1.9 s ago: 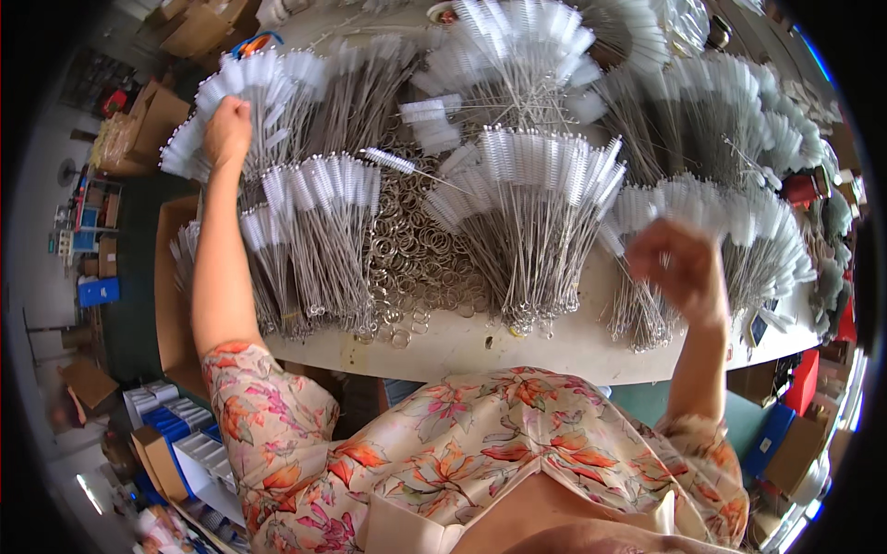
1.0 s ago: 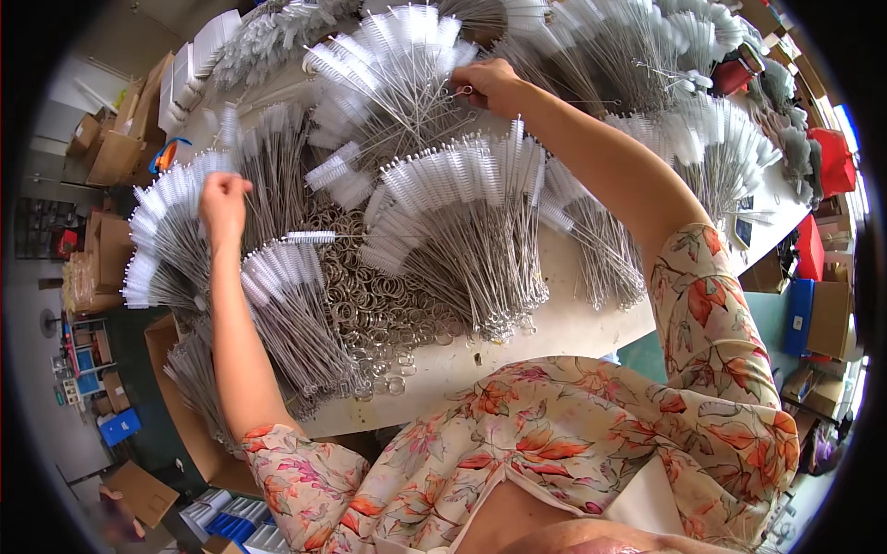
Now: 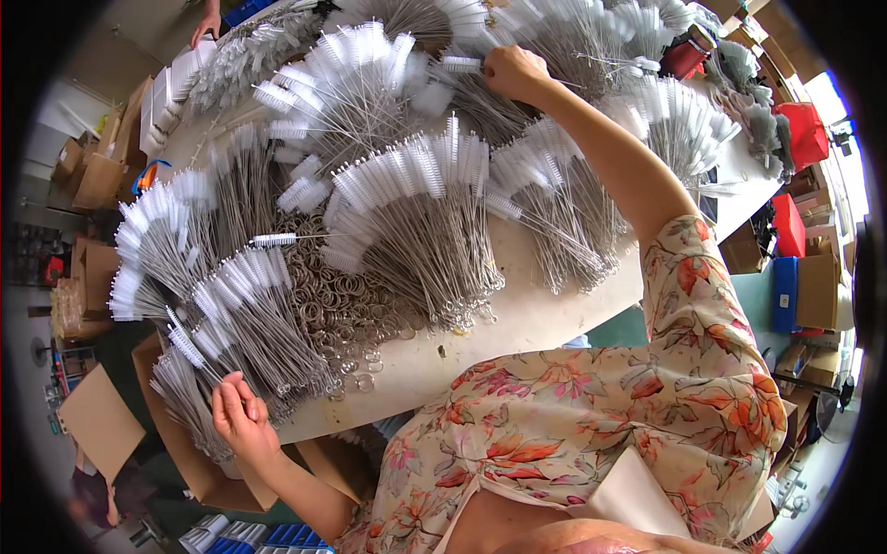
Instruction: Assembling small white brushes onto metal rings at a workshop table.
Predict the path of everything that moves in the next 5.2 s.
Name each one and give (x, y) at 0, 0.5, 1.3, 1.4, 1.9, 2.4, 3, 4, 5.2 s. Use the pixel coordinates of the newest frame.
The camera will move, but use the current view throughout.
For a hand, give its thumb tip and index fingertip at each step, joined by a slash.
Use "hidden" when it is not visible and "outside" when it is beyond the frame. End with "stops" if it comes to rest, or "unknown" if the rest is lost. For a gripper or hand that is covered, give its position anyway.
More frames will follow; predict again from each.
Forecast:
bunch of white wire brushes: (194, 356) (220, 389) (369, 178) (336, 313) (466, 379) (594, 265) (561, 376) (479, 359) (410, 386)
metal ring: hidden hidden hidden hidden hidden hidden (484, 399) (397, 381) (391, 416)
left hand: (222, 384)/(238, 375) (248, 415)/(262, 404) (387, 280)/(366, 270) (375, 307)/(354, 311) (464, 357)/(456, 372) (463, 379)/(455, 367) (492, 401)/(481, 393) (384, 385)/(386, 370) (394, 420)/(368, 407)
right hand: (490, 77)/(495, 71) (537, 18)/(545, 14) (378, 289)/(361, 278) (424, 279)/(393, 267) (485, 296)/(458, 304) (524, 334)/(522, 332) (491, 391)/(502, 401) (415, 411)/(411, 405) (403, 424)/(402, 422)

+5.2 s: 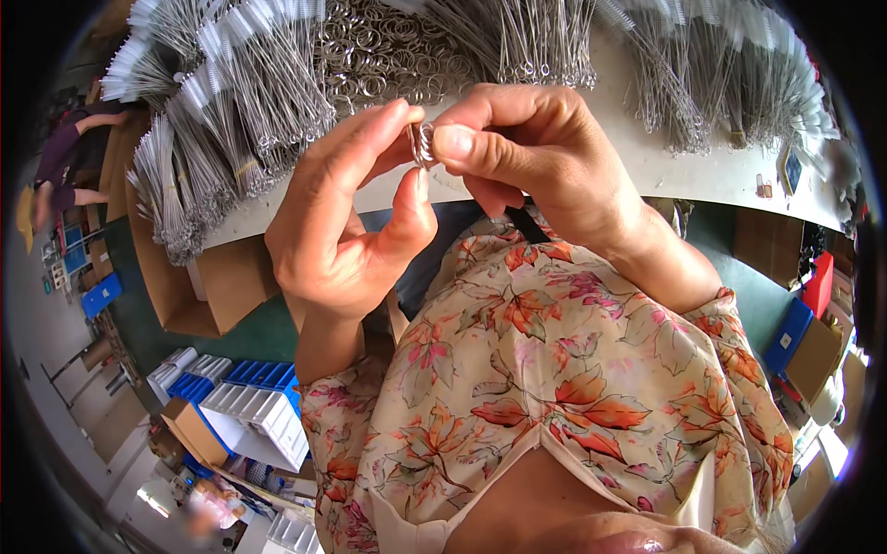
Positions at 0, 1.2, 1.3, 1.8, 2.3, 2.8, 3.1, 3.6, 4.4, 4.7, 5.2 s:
bunch of white wire brushes: (450, 145) (556, 143) (554, 141) (556, 143) (522, 152) (522, 152) (522, 152) (522, 152) (522, 152) (522, 152) hidden
metal ring: (417, 143) (448, 186) (445, 184) (445, 189) (438, 189) (438, 189) (438, 189) (438, 189) (438, 189) (438, 189) hidden
bunch of thin white wire brushes: hidden hidden hidden hidden hidden hidden hidden (208, 69) (249, 98) outside (540, 218)
left hand: (416, 163)/(386, 105) (175, 160)/(173, 160) (179, 155)/(176, 157) (190, 162)/(191, 168) (278, 61)/(263, 74) (250, 89)/(245, 100) (233, 117)/(233, 121) (230, 110)/(232, 85) (259, 130)/(285, 120) (490, 73)/(503, 41) (567, 126)/(578, 111)
right hand: (442, 141)/(432, 161) (486, 187)/(467, 171) (484, 186)/(466, 171) (481, 186)/(462, 179) (498, 115)/(490, 106) outside outside (686, 39)/(684, 41) (810, 106)/(809, 106) unknown

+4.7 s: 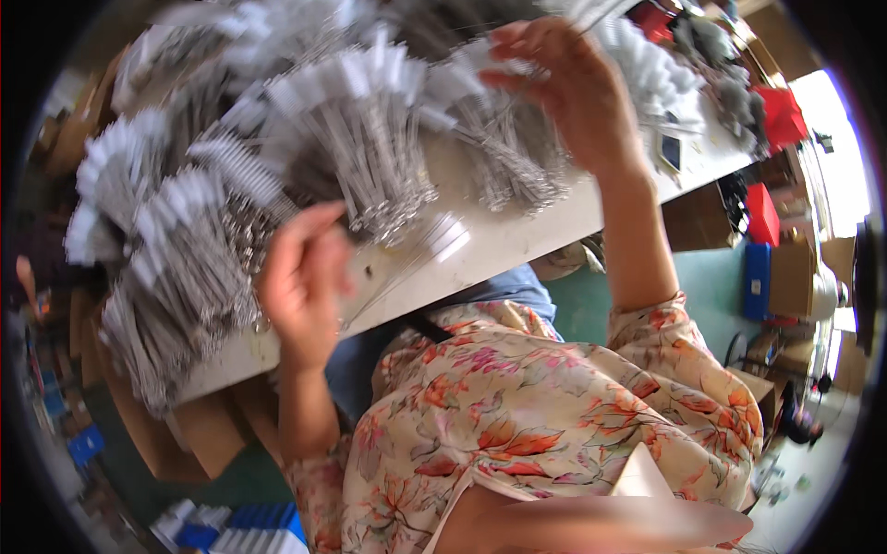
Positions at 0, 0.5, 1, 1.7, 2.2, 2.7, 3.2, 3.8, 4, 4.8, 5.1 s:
bunch of white wire brushes: (413, 263) hidden hidden (406, 264) (368, 305) (401, 305) (390, 300) (362, 309) (358, 308) (323, 337) (273, 409)
metal ring: (344, 327) hidden hidden (334, 315) (324, 327) (319, 311) (312, 304) (297, 306) (308, 307) (242, 351) (247, 408)
bunch of thin white wire brushes: (256, 187) (403, 331) (388, 284) (488, 261) (387, 317) (395, 319) (362, 314) (342, 305) (345, 305) (301, 376) (264, 431)
left hand: (330, 237)/(333, 208) (403, 252)/(401, 240) (385, 334)/(353, 235) (341, 313)/(331, 319) (324, 327)/(326, 312) (317, 314)/(307, 282) (305, 299)/(291, 261) (275, 284)/(295, 276) (298, 292)/(304, 281) (227, 330)/(245, 315) (239, 394)/(247, 389)
right hand: (539, 54)/(525, 32) (408, 170)/(376, 183) (374, 286)/(371, 291) (429, 287)/(427, 283) (373, 318)/(375, 321) (360, 299)/(362, 313) (330, 288)/(328, 280) (328, 296)/(328, 290) (328, 291)/(327, 285) (303, 333)/(299, 321) (357, 317)/(357, 312)

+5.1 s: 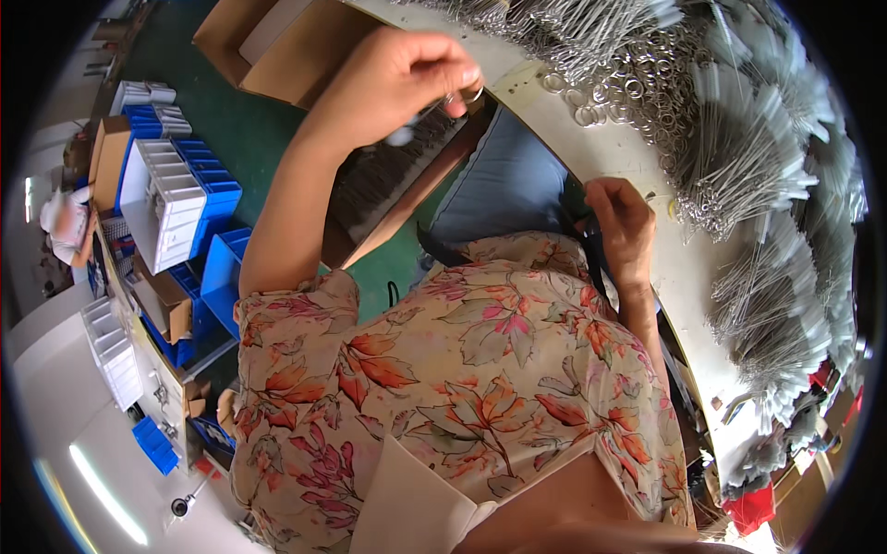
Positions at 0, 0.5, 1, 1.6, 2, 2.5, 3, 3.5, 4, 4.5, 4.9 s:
bunch of white wire brushes: (419, 122) (434, 134) hidden hidden hidden hidden hidden hidden hidden hidden hidden
bunch of thin white wire brushes: (419, 122) (434, 134) hidden hidden hidden hidden hidden hidden hidden hidden hidden
bunch of white wire brushes: hidden hidden hidden hidden hidden hidden hidden outside outside outside (709, 24)
left hand: (473, 73)/(476, 83) (433, 144)/(429, 138) outside outside unknown
right hand: (590, 193)/(588, 189) (588, 193)/(591, 190) (590, 214)/(580, 211) (736, 271)/(729, 263) (817, 193)/(811, 192) (796, 179)/(797, 178) unknown

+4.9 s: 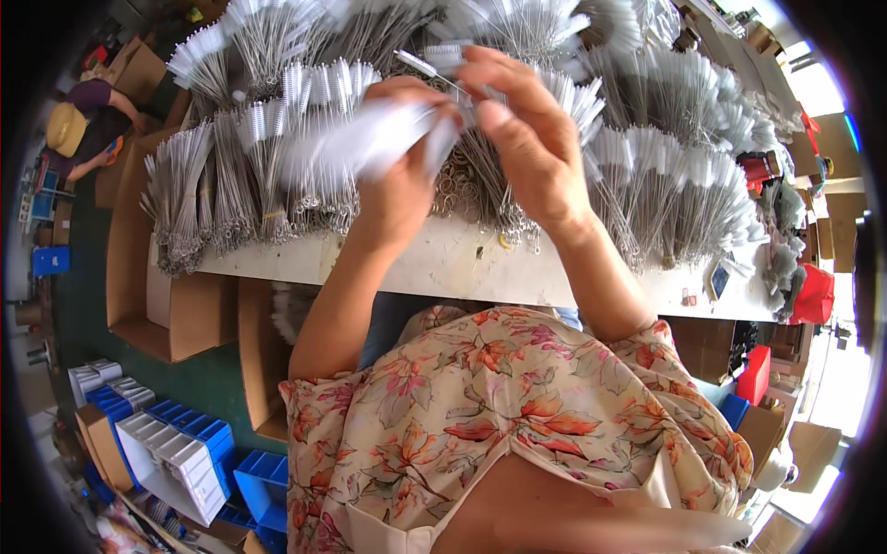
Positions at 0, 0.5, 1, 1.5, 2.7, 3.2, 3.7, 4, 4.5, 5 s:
bunch of white wire brushes: (381, 136) (508, 222) (546, 310) (586, 274) (522, 231) (508, 215) (525, 231) (555, 230) (513, 211) (490, 215)
metal ring: hidden hidden hidden hidden (427, 196) (444, 159) (471, 191) (481, 202) (467, 204) (461, 205)
left hand: (444, 110)/(441, 98) (465, 225)/(434, 150) (499, 308)/(490, 280) (397, 143)/(392, 134) (430, 204)/(422, 200) (437, 151)/(436, 159) (466, 182)/(474, 166) (469, 196)/(485, 183) (464, 210)/(465, 167) (449, 208)/(464, 172)
right hand: (490, 111)/(468, 73) (493, 188)/(476, 197) (501, 288)/(495, 305) (523, 265)/(520, 267) (498, 220)/(489, 228) (486, 202)/(476, 203) (478, 225)/(478, 216) (482, 243)/(488, 229) (515, 197)/(496, 206) (487, 200)/(478, 212)

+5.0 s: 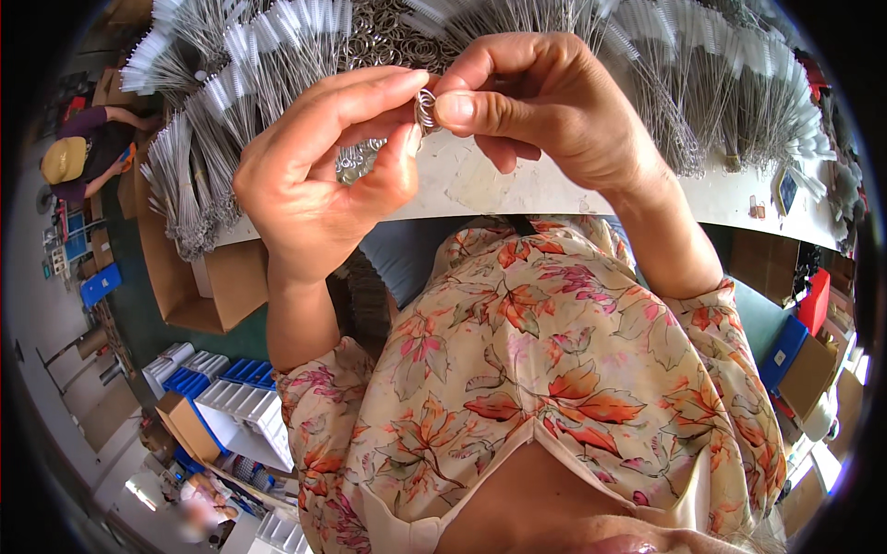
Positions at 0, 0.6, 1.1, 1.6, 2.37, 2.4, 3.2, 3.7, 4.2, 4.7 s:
bunch of white wire brushes: (464, 118) (543, 169) stops
metal ring: (421, 114) (433, 153) (444, 187) (444, 187) (444, 187) (444, 187) (444, 187) (444, 187) (444, 187) hidden
bunch of thin white wire brushes: hidden hidden hidden hidden (192, 64) (192, 64) (174, 135) (137, 97) (207, 76) outside
left hand: (407, 122)/(405, 71) (398, 128)/(403, 103) (293, 65)/(283, 73) (290, 64)/(288, 71) (200, 87)/(206, 85) (195, 89)/(202, 87) (191, 154)/(195, 154) (157, 116)/(161, 102) (212, 100)/(242, 90) (583, 59)/(594, 20)
right hand: (441, 101)/(442, 119) (455, 151)/(452, 148) (486, 100)/(476, 89) outside (728, 96)/(715, 80) (732, 105)/(720, 88) (683, 61)/(693, 63) (804, 95)/(793, 78) (798, 113)/(796, 111) (715, 19)/(675, 1)

